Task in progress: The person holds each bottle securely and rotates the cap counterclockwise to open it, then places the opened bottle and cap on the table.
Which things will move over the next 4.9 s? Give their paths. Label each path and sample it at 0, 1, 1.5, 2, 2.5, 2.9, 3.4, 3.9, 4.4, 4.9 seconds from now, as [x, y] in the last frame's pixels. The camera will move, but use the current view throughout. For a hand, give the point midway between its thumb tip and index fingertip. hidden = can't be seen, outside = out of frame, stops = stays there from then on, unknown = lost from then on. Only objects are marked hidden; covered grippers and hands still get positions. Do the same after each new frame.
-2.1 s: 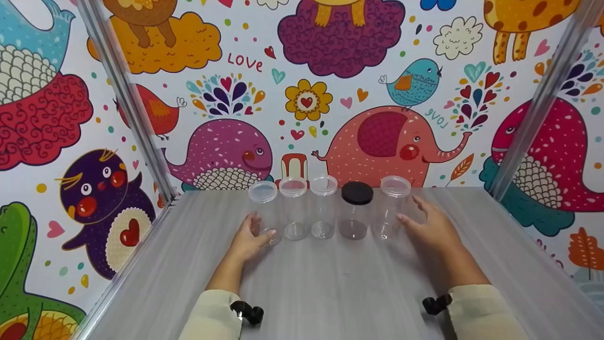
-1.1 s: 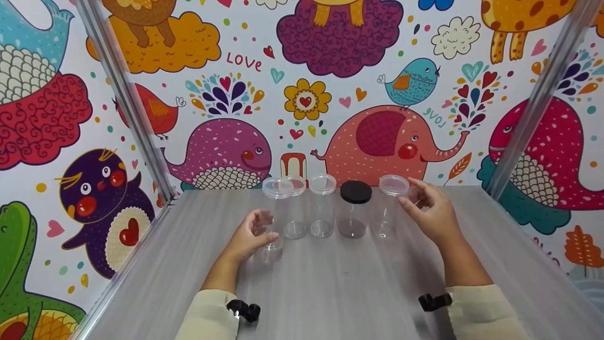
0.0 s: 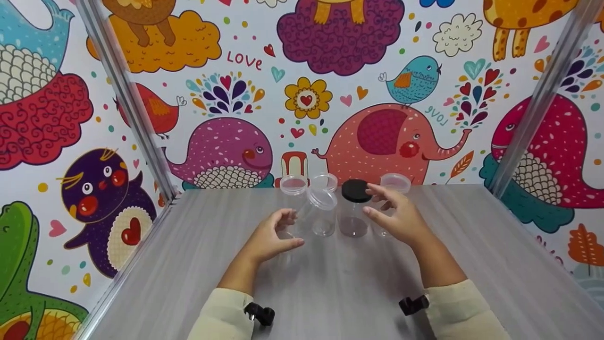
clear plastic jar: [305, 221] [327, 211] stops
clear plastic screw lid: [322, 197] [348, 190] [349, 193] stops
left hand: [299, 230] [321, 224] stops
right hand: [365, 203] [346, 195] stops

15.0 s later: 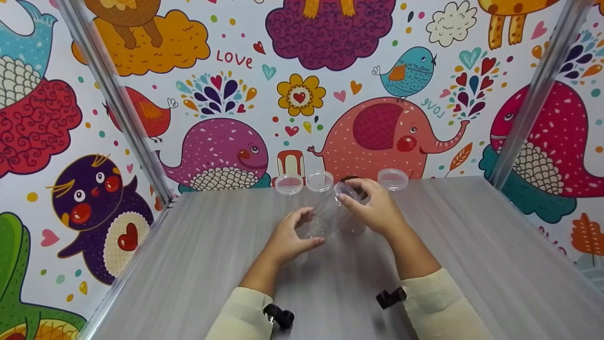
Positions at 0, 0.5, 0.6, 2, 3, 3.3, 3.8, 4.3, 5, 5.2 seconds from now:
clear plastic jar: [325, 213] [325, 213] [325, 214] [301, 199] [247, 201] [240, 204] [228, 202] [218, 205] stops
clear plastic screw lid: [347, 194] [348, 194] [348, 194] [362, 179] [411, 175] [426, 173] [423, 188] [414, 205] [410, 217] [409, 217]
left hand: [319, 228] [319, 228] [319, 228] [302, 213] [249, 213] [243, 215] [229, 211] [218, 217] [213, 220] [212, 219]
right hand: [341, 196] [340, 197] [340, 197] [358, 179] [413, 174] [430, 172] [426, 188] [417, 206] [410, 218] [409, 219]

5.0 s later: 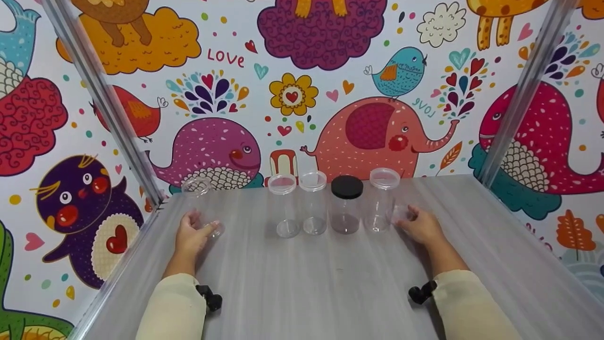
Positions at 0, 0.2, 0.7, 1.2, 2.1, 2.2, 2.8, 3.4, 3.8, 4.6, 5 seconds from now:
clear plastic screw lid: [282, 183] [282, 183] [282, 183] [282, 183] [282, 183] [282, 183] [282, 183] [282, 184] [282, 183] [288, 180] [304, 180]
left hand: [205, 221] [204, 220] [197, 219] [188, 205] [249, 209] [252, 210] [265, 214] [282, 217] [286, 217] [285, 217] [292, 217]
right hand: [402, 217] [401, 218] [403, 214] [407, 201] [405, 173] [404, 172] [393, 173] [365, 177] [352, 181] [330, 185] [321, 186]

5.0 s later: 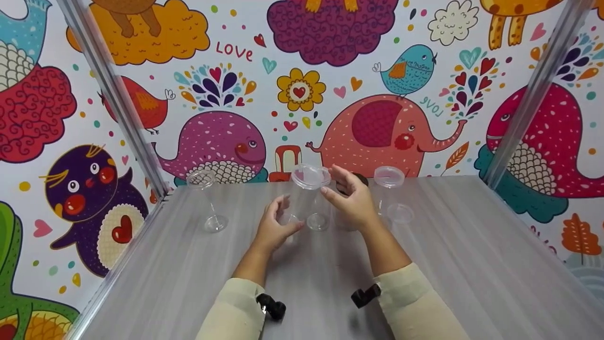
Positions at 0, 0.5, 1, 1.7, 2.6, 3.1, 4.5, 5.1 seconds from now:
clear plastic jar: [300, 202] [306, 202] [311, 203] stops
clear plastic screw lid: [310, 176] [323, 177] [333, 182] stops
left hand: [296, 212] [301, 213] [305, 216] stops

